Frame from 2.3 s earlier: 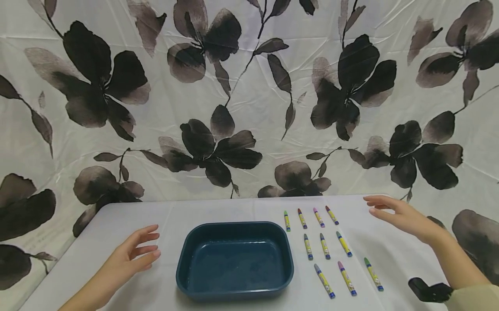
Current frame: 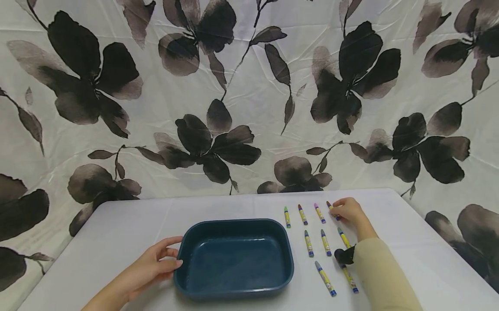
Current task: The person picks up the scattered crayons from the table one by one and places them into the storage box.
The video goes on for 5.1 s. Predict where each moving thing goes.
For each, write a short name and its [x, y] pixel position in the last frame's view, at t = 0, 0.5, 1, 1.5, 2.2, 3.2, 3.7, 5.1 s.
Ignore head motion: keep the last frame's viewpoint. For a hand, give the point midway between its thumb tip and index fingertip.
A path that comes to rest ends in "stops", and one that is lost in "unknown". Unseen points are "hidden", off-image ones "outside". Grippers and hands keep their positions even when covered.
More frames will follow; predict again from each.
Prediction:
brown crayon with yellow wrapper: [334, 211] [334, 210] [333, 198] [324, 193] [303, 206] [271, 230] [253, 238] [242, 256]
right hand: [324, 208] [325, 207] [324, 196] [315, 189] [294, 202] [262, 225] [243, 234] [233, 253]

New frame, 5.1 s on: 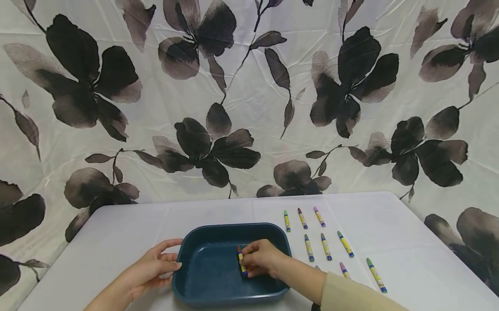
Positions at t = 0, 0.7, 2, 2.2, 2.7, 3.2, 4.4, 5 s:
brown crayon with yellow wrapper: [242, 261] [228, 270] stops
dark teal crayon with yellow wrapper: [345, 244] [345, 244] [345, 244] [345, 244] [345, 244] [345, 244] [345, 244] [334, 235]
right hand: [233, 258] [235, 249] [294, 222] [302, 222] [318, 220] [329, 225] [330, 238] [322, 228]

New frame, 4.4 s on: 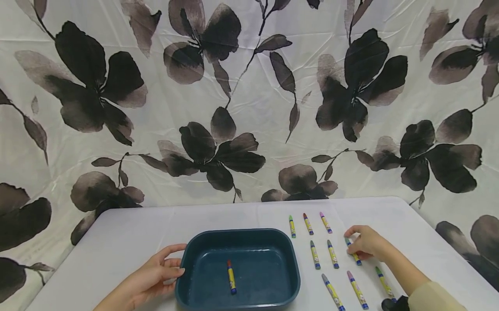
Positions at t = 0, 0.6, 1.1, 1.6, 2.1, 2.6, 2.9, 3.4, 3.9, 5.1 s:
dark teal crayon with yellow wrapper: [353, 251] [342, 242] [318, 237] [309, 236] [293, 235] [280, 237] [273, 239] [261, 245] [248, 254] [236, 276]
right hand: [337, 244] [328, 234] [303, 226] [294, 225] [281, 226] [269, 227] [261, 229] [250, 234] [236, 243] [226, 264]

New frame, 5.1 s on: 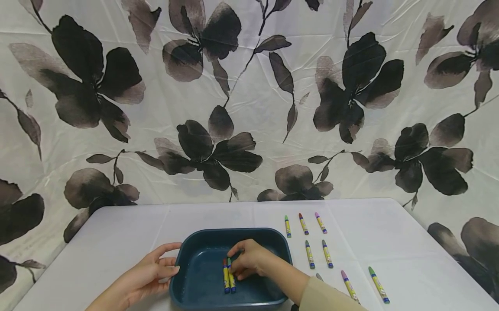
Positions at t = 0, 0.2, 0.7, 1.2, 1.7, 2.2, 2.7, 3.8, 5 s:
green crayon with yellow wrapper: [379, 284] [379, 284] [379, 284] [379, 284] [379, 284] [379, 284] [379, 284] [379, 285] [374, 272]
right hand: [221, 263] [223, 260] [236, 237] [258, 227] [289, 229] [317, 237] [344, 246] [365, 272] [359, 262]

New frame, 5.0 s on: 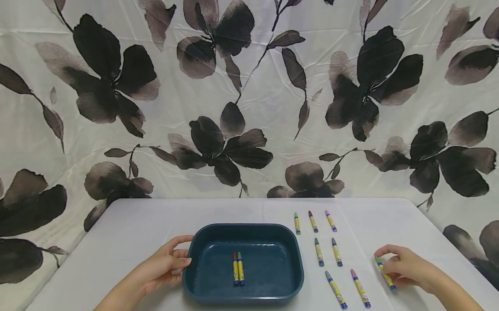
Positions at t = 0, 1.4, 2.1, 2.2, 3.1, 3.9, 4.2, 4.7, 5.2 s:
green crayon with yellow wrapper: [385, 272] [323, 246] [298, 245] [296, 245] [269, 249] [253, 262] [251, 262] [246, 267] [246, 267]
right hand: [369, 262] [309, 233] [284, 233] [281, 233] [256, 236] [243, 251] [240, 252] [240, 253] [246, 244]

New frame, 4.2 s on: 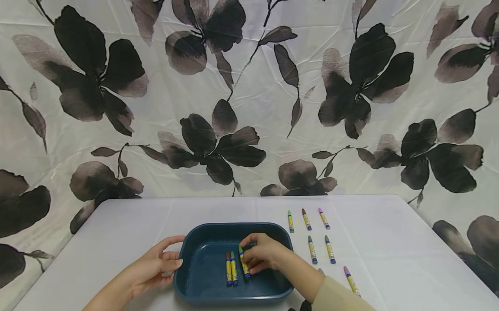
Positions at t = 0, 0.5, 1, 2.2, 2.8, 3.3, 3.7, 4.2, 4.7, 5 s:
right hand: [233, 252] [233, 253] [239, 243] [278, 223] [298, 227] [316, 233] [325, 244] [338, 260] [340, 271] [339, 274]

